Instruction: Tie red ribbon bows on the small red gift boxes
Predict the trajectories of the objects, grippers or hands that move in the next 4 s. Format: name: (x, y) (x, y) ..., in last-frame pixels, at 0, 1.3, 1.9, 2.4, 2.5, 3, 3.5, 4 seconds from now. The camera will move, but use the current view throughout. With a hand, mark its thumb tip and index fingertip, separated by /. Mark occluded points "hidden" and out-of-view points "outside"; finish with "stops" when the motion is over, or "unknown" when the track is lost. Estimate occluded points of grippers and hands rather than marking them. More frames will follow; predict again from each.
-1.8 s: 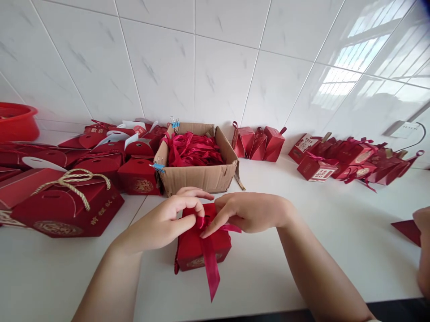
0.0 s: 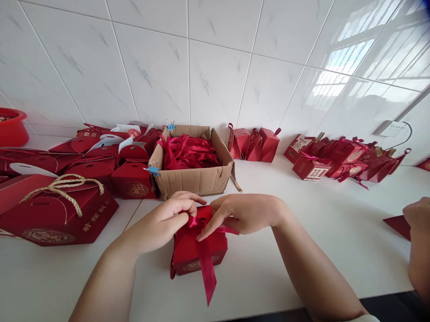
red satin ribbon: (202, 233) (205, 233) (205, 226) (209, 227) stops
left hand: (186, 214)/(186, 227) (202, 216)/(190, 222) (204, 210)/(190, 220) (210, 215)/(200, 222) (211, 216)/(199, 224) (211, 219)/(188, 226) (210, 222)/(187, 230) (210, 216)/(195, 227)
right hand: (228, 222)/(200, 243) (226, 221)/(202, 238) (220, 211)/(212, 210) (221, 209)/(215, 208) (221, 209)/(215, 208) (221, 206)/(217, 205) (219, 208)/(221, 204) (222, 211)/(215, 206)

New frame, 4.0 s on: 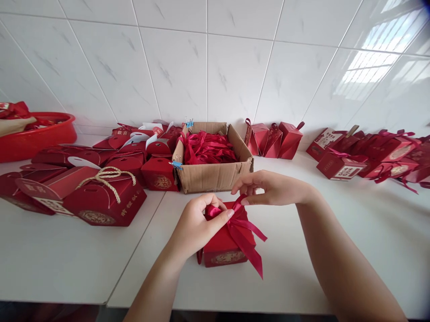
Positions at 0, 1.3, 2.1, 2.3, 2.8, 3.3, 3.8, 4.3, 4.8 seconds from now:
left hand: (231, 208)/(217, 218) (233, 208)/(216, 219) (218, 191)/(214, 216) (215, 188)/(212, 215) (215, 188)/(210, 212) (216, 191)/(212, 214) (222, 194)/(219, 214) (223, 200)/(213, 223) (204, 212)/(214, 225)
right hand: (243, 204)/(236, 199) (244, 205)/(252, 207) (226, 225)/(231, 226) (227, 225)/(231, 227) (229, 227)/(234, 230) (238, 201)/(237, 202) (246, 212)/(243, 206) (249, 221)/(240, 211) (262, 207)/(246, 198)

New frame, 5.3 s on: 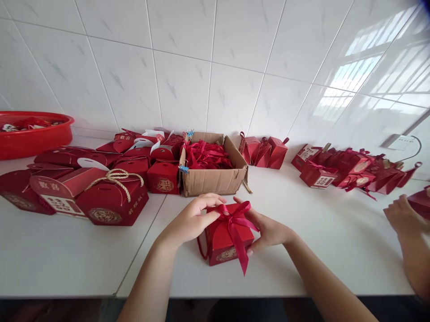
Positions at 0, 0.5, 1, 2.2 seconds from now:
red gift box with red cord handle: (228, 236) (232, 239) (237, 243) (242, 250)
red satin ribbon: (232, 219) (235, 220) (239, 222) (245, 228)
left hand: (221, 211)/(227, 217) (223, 214)/(228, 214) (225, 211)/(224, 207) (228, 220)/(227, 208)
right hand: (252, 262)/(236, 196) (250, 262)/(234, 201) (257, 265)/(235, 206) (266, 269)/(236, 208)

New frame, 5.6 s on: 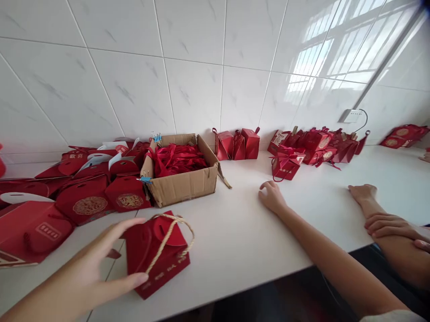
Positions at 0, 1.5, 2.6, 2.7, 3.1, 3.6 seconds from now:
red gift box with gold rope handle: (156, 253) (232, 224) (231, 230) (232, 232) (231, 232) (236, 223)
left hand: (160, 260)/(160, 219) (248, 260)/(244, 265) (226, 232)/(235, 218) (225, 230)/(234, 212) (228, 228)/(234, 217) (239, 219)/(238, 217)
right hand: (262, 192)/(259, 190) (232, 191)/(229, 183) (233, 186)/(234, 181) (235, 186)/(233, 181) stops

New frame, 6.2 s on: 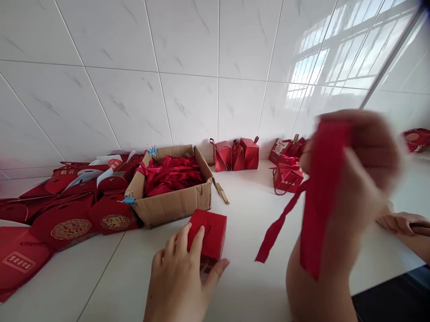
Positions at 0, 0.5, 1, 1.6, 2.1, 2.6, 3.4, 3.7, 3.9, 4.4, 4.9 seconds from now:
red gift box with gold rope handle: (206, 240) (203, 254) (198, 255) (198, 255) (198, 255) (201, 249) (204, 250) (205, 249) (203, 251) (196, 255) (195, 255)
red satin ribbon: (322, 170) (189, 245) (197, 245) (217, 220) (215, 222) (231, 227) (231, 228) (231, 229) (232, 230) (210, 227) (233, 218)
left hand: (219, 252)/(204, 229) (216, 244)/(210, 227) (182, 238)/(172, 275) (181, 237)/(186, 241) (187, 217)/(196, 219) (191, 241)/(199, 233) (202, 234)/(210, 230) (202, 232)/(210, 232) (200, 228)/(206, 234) (184, 222)/(188, 225) (187, 234)/(183, 240)
right hand: (311, 144)/(300, 134) (204, 231)/(219, 240) (220, 232)/(228, 241) (236, 212)/(238, 214) (200, 219)/(196, 226) (227, 226)/(243, 223) (220, 226)/(231, 217) (213, 229)/(225, 232) (208, 232)/(214, 228) (188, 226)/(201, 228) (328, 137)/(312, 159)

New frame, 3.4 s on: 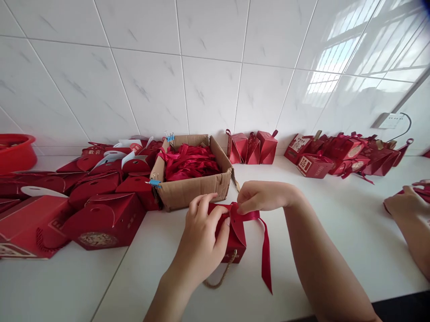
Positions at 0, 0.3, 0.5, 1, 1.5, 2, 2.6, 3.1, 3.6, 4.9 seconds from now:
red gift box with gold rope handle: (226, 234) (227, 233) (226, 235) (222, 238) (219, 238) (217, 240) (221, 244) (221, 244) (225, 246) (217, 248)
red satin ribbon: (254, 216) (254, 217) (256, 218) (240, 213) (274, 205) (232, 220) (238, 226) (241, 229) (245, 232) (226, 220)
left hand: (224, 219)/(231, 217) (224, 217)/(231, 218) (223, 214)/(228, 220) (211, 205)/(212, 209) (211, 217)/(206, 223) (191, 209)/(191, 213) (196, 215)/(202, 213) (199, 224)/(205, 218) (197, 210)/(191, 233) (174, 205)/(179, 217)
right hand: (243, 214)/(256, 206) (236, 216)/(248, 219) (232, 218)/(235, 215) (219, 209)/(229, 213) outside/(390, 145) (204, 202)/(216, 208) (207, 213)/(220, 212) (209, 217)/(220, 219) (201, 222)/(207, 227) (230, 224)/(230, 221)

